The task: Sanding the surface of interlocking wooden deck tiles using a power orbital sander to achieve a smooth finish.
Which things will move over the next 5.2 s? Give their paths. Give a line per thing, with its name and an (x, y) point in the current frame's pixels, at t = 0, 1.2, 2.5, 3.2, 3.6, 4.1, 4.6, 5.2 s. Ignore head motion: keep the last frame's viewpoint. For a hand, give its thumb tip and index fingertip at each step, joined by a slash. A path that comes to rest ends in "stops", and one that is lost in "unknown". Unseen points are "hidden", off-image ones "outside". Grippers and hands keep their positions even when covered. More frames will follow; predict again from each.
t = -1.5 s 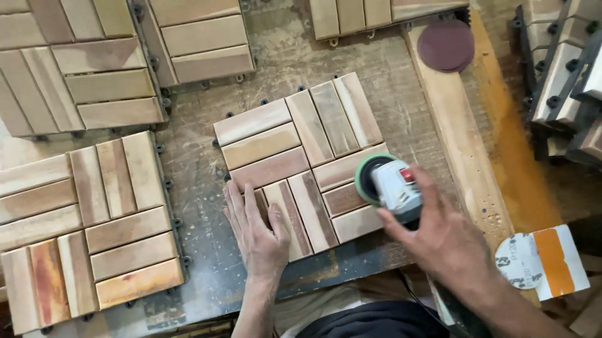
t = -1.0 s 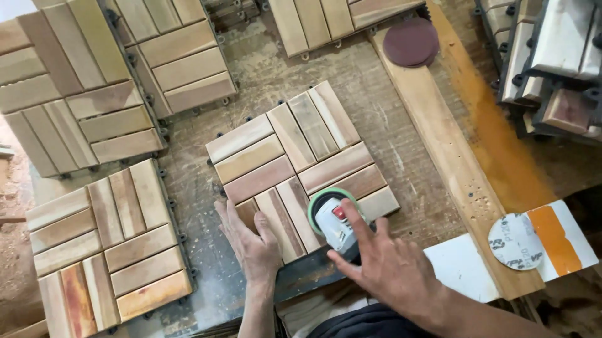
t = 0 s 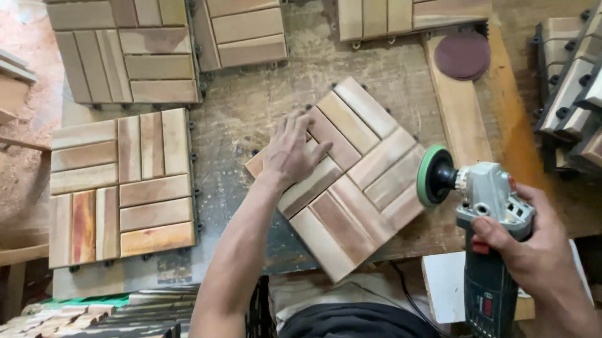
wooden slat deck tile: (344, 175) (325, 184) (364, 150) stops
power sander with green pad: (489, 205) (397, 244) (456, 207) (461, 200) (441, 181) (405, 183) (471, 169) (450, 184)
left hand: (329, 144)/(312, 124) (288, 183)/(262, 160) (330, 153)/(312, 129) (327, 152)/(313, 130) (324, 152)/(312, 130) stops
right hand: (479, 218)/(504, 187) (380, 270)/(408, 211) (432, 218)/(475, 183) (436, 212)/(482, 179) (417, 193)/(454, 161) (381, 204)/(416, 155) (444, 174)/(496, 150) (425, 192)/(471, 163)

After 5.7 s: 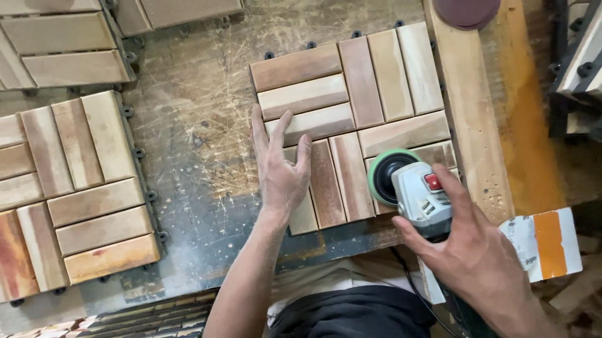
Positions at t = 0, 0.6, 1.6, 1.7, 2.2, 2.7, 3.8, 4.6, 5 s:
power sander with green pad: (421, 199) (415, 157) (451, 135) (487, 124) (399, 137) (411, 116) (481, 156) (500, 172) (508, 187)
left hand: (305, 138)/(292, 113) (304, 138)/(291, 114) (319, 101)/(290, 64) (320, 101)/(288, 63) (314, 100)/(290, 64) (312, 100)/(290, 66) (300, 99)/(291, 71) stops
right hand: (397, 230)/(438, 163) (387, 180)/(430, 119) (424, 147)/(469, 109) (461, 128)/(515, 101) (375, 156)/(412, 107) (383, 134)/(429, 85) (453, 169)/(505, 136) (470, 182)/(530, 153) (478, 199)/(534, 164)

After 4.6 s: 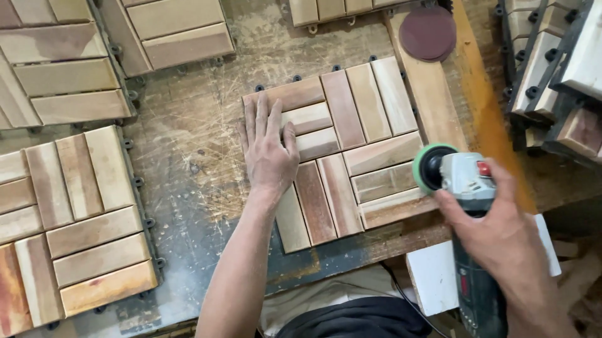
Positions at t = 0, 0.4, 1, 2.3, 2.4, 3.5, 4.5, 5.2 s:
power sander with green pad: (468, 183) (477, 196) (473, 170) (461, 217) (419, 229) (393, 200) (445, 142) (359, 168)
left hand: (288, 125)/(279, 101) (289, 125)/(279, 101) (288, 124)/(278, 100) (289, 125)/(278, 101) (290, 125)/(278, 100) (285, 127)/(279, 103) (284, 126)/(279, 103) (268, 122)/(270, 104)
right hand: (443, 193)/(492, 165) (451, 207)/(498, 175) (449, 181)/(490, 150) (433, 235)/(476, 195) (397, 249)/(437, 193) (374, 228)/(407, 172) (420, 152)/(470, 124) (342, 192)/(367, 141)

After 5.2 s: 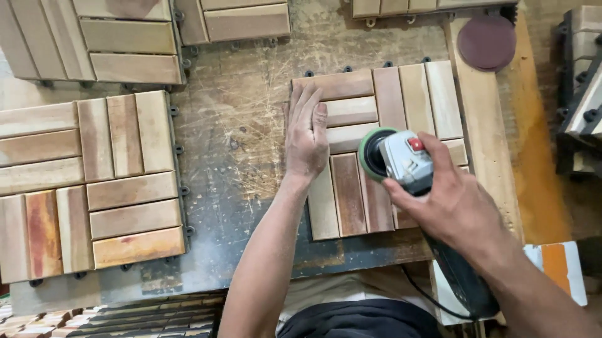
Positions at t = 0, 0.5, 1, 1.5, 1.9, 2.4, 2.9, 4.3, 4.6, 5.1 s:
power sander with green pad: (408, 163) (395, 144) (408, 242) (411, 142) (392, 217) (494, 141) (418, 159) (401, 159) (400, 197) (378, 162)
left hand: (320, 107)/(321, 90) (313, 106)/(319, 89) (316, 106)/(320, 90) (306, 105)/(318, 89) (309, 105)/(320, 90) (314, 104)/(322, 92) (313, 104)/(322, 94) (309, 105)/(322, 96) (311, 105)/(323, 97) (299, 107)/(318, 94)
right hand: (388, 185)/(418, 138) (374, 163)/(407, 119) (394, 275)/(422, 205) (391, 161)/(429, 118) (375, 246)/(404, 182) (467, 150)/(517, 129) (398, 178)/(432, 138) (380, 182)/(414, 134) (382, 228)/(414, 176) (361, 190)/(395, 143)

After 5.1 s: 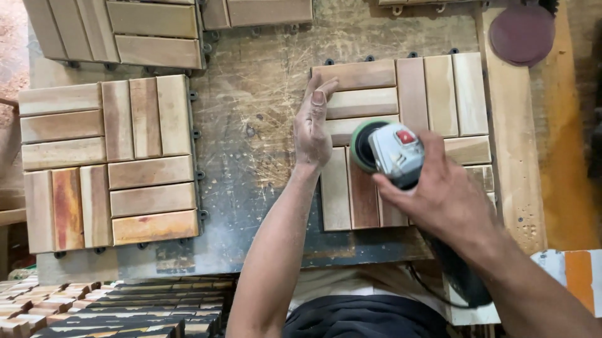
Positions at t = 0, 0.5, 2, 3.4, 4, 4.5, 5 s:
power sander with green pad: (398, 155) (415, 217) (439, 168) (503, 179) (460, 201) (472, 190) (443, 192)
left hand: (318, 95)/(338, 83) (321, 93)/(340, 86) (325, 93)/(342, 89) (329, 93)/(341, 90) stops
right hand: (378, 183)/(416, 136) (397, 251)/(431, 197) (418, 194)/(458, 156) (475, 191)/(529, 171) (429, 229)/(485, 183) (442, 211)/(498, 174) (420, 221)/(464, 175)

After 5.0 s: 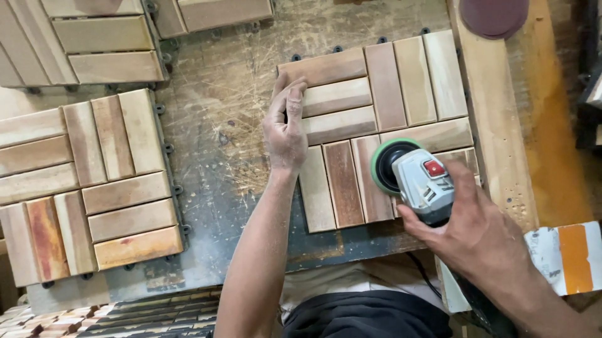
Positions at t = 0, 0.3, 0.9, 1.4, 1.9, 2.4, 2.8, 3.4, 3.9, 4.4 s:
power sander with green pad: (424, 185) (454, 160) (519, 167) (449, 234) (519, 220) (465, 211) (445, 202) (428, 214) (508, 166) (501, 136)
right hand: (403, 217)/(444, 165) (427, 183)/(479, 142) (488, 177)/(554, 159) (423, 266)/(474, 215) (485, 234)/(547, 214) (436, 234)/(489, 196) (419, 229)/(469, 184) (404, 245)/(449, 194) (477, 178)/(538, 159) (469, 148)/(534, 129)

